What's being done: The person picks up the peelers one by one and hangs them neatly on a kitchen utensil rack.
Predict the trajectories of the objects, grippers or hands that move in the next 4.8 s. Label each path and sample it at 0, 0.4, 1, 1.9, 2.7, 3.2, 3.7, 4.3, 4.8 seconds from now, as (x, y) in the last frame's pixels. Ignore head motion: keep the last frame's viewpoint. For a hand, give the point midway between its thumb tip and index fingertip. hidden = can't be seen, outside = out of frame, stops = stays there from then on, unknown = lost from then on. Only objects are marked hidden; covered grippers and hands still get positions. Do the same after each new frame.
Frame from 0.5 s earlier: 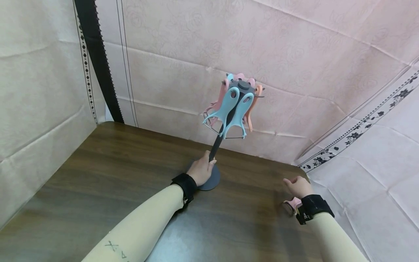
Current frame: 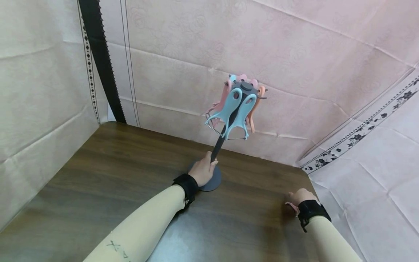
pink peeler: (292, 206) (290, 200) (287, 196) (286, 193) (270, 160) (271, 146) (275, 129) (271, 113) (266, 110)
right hand: (293, 196) (288, 202) (288, 197) (287, 194) (267, 166) (266, 153) (271, 138) (266, 124) (262, 121)

